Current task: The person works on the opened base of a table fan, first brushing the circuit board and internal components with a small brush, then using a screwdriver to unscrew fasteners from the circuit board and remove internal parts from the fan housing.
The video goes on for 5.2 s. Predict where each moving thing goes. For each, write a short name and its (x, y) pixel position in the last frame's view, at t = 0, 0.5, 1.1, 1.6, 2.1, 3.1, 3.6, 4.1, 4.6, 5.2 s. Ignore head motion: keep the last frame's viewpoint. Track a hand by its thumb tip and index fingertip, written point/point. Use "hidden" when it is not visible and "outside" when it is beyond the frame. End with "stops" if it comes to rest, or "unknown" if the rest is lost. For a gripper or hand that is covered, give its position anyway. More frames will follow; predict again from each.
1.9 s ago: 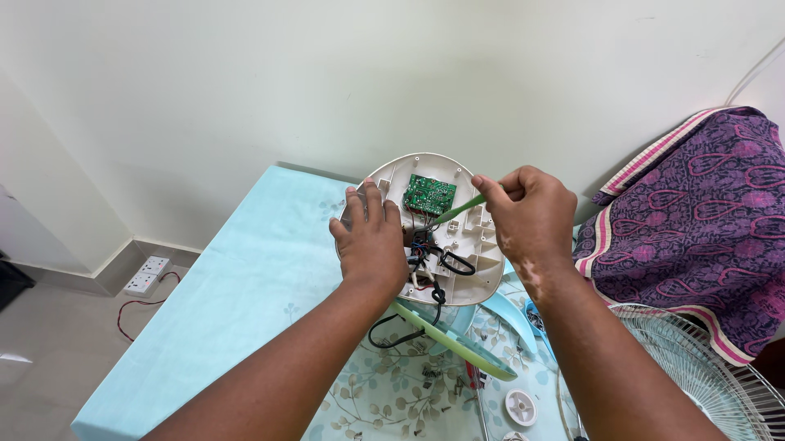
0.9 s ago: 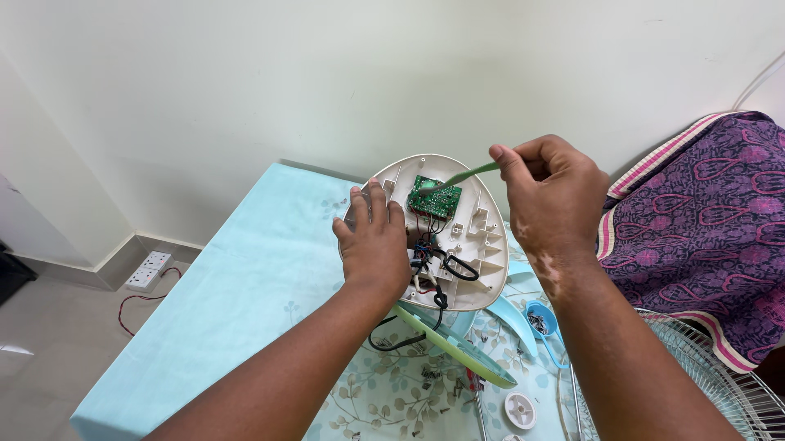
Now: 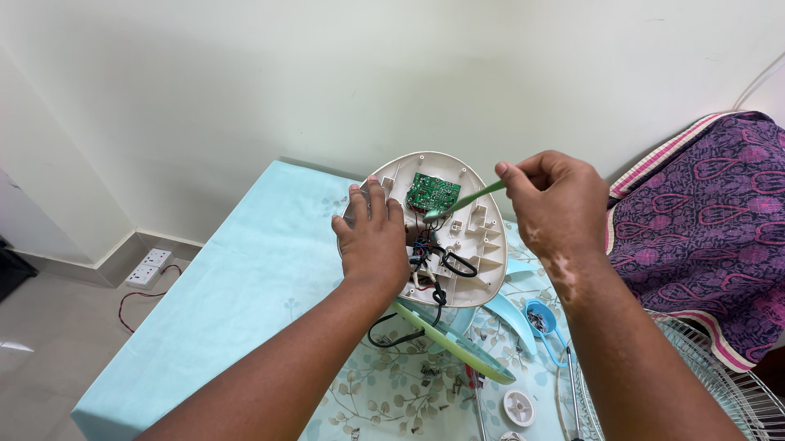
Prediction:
green toothbrush: (473, 196) (475, 197) (462, 210) (460, 209) (462, 206) (467, 202) (460, 209) (459, 209) (460, 206) (469, 190)
right hand: (500, 169)/(509, 180) (502, 170)/(510, 183) (486, 184)/(496, 196) (484, 185)/(494, 196) (489, 180)/(497, 191) (491, 176)/(501, 186) (482, 187)/(490, 196) (480, 185)/(490, 190) (478, 185)/(485, 191) (493, 164)/(500, 167)

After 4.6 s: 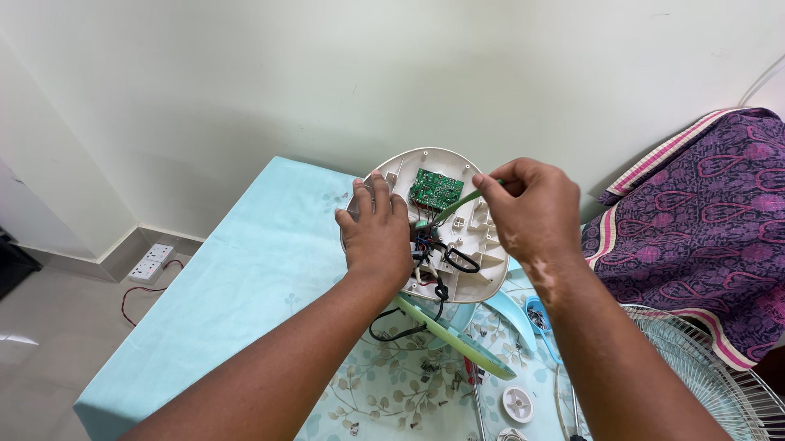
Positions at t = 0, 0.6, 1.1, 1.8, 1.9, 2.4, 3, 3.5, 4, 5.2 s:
green toothbrush: (460, 202) (469, 187) (442, 197) (444, 198) (443, 200) (431, 222) (421, 205) (420, 215) (422, 226) (424, 213)
right hand: (478, 182)/(486, 188) (494, 160)/(500, 163) (464, 177)/(468, 183) (463, 174)/(470, 176) (462, 178)/(466, 178) (433, 221)/(431, 209) (429, 190)/(427, 179) (429, 201)/(425, 191) (430, 217)/(427, 211) (434, 201)/(425, 197)

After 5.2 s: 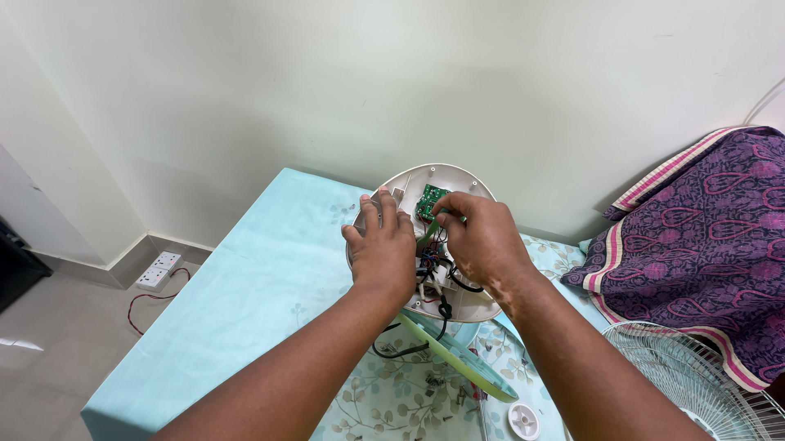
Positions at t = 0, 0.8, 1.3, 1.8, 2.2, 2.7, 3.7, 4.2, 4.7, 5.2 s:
green toothbrush: (433, 228) (437, 227) (438, 225) (457, 216) (455, 225) (464, 220) (486, 226) (481, 225) (477, 229) (459, 248)
right hand: (443, 215)/(434, 212) (450, 211)/(440, 206) (454, 211)/(445, 205) (487, 190)/(476, 189) (473, 208)/(461, 207) (492, 197)/(477, 199) (517, 199)/(514, 194) (507, 199)/(510, 198) (494, 206)/(501, 207) (465, 244)/(471, 241)

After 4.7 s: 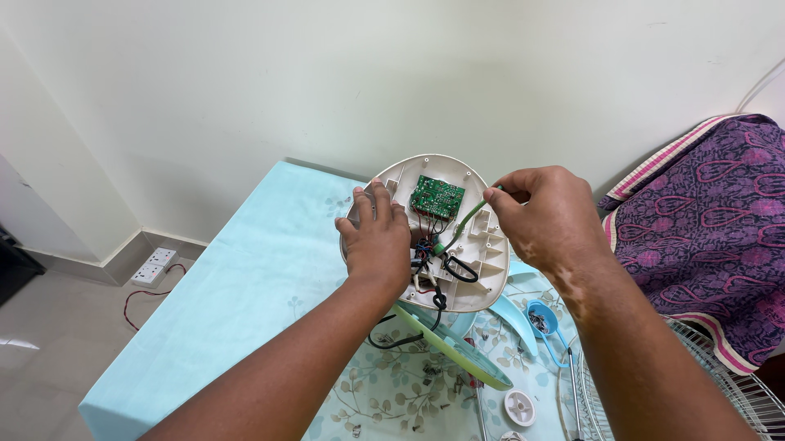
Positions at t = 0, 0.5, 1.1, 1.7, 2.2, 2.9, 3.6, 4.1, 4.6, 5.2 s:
green toothbrush: (470, 217) (453, 237) (454, 238) (454, 229) (457, 244) (501, 185) (501, 224) (501, 215) (503, 227) (506, 231)
right hand: (487, 194)/(493, 195) (458, 232)/(465, 229) (468, 229)/(462, 224) (464, 214)/(459, 208) (467, 237)/(462, 233) (532, 169)/(523, 159) (510, 228)/(519, 229) (511, 231)/(518, 232) (517, 241)/(522, 240) (518, 244)/(523, 243)

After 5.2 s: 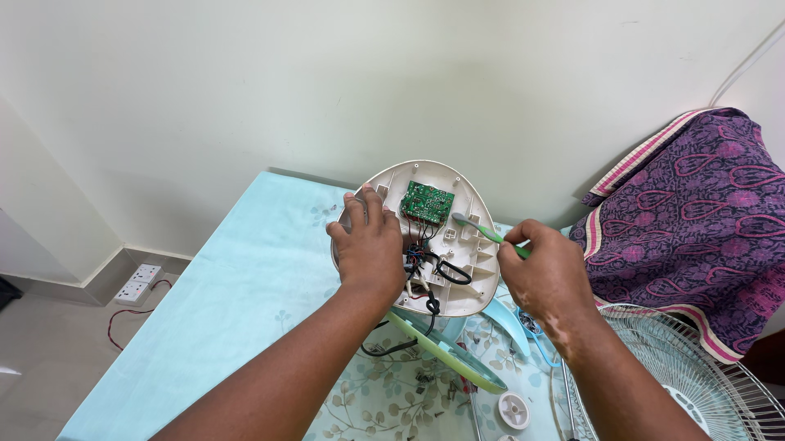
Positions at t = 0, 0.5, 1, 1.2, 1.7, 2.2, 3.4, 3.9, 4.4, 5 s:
green toothbrush: (491, 235) (501, 273) (500, 282) (506, 281) (487, 287) (458, 289) (583, 339) (595, 391) (556, 401) (519, 393)
left hand: (384, 262)/(381, 208) (385, 262)/(381, 208) (381, 260)/(380, 209) (381, 258)/(378, 209) (380, 261)/(377, 211) (380, 263)/(376, 214) (369, 247)/(367, 207) (376, 249)/(371, 220) (397, 237)/(367, 216) (413, 250)/(364, 218)
right hand: (503, 247)/(508, 246) (514, 283)/(519, 282) (517, 294)/(519, 296) (519, 290)/(525, 295) (494, 286)/(500, 297) (465, 292)/(473, 297) (508, 338)/(514, 344) (548, 385)/(551, 391) (496, 396)/(503, 396) (468, 377)/(473, 374)

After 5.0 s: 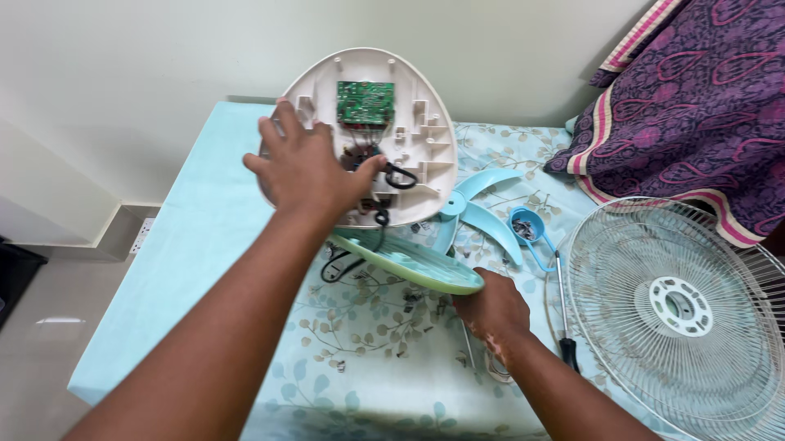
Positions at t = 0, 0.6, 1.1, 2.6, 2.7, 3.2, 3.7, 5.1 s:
green toothbrush: (476, 311) (439, 308) stops
red-handled screwdriver: (465, 328) (456, 250) (548, 227) (409, 109) (409, 109) (416, 97) (434, 100) (435, 95)
left hand: (377, 168)/(319, 138) (368, 165)/(310, 129) (384, 163)/(324, 126) (386, 160)/(336, 124) (383, 158)/(333, 122) (387, 156)/(339, 104) (406, 160)/(393, 104) (406, 158)/(389, 103)
right hand: (455, 292)/(461, 288) (457, 285)/(474, 286) (546, 222)/(572, 223) (425, 130)/(444, 106) (426, 131)/(445, 106) (427, 111)/(447, 98) (447, 113)/(467, 101) (451, 86)/(497, 91)

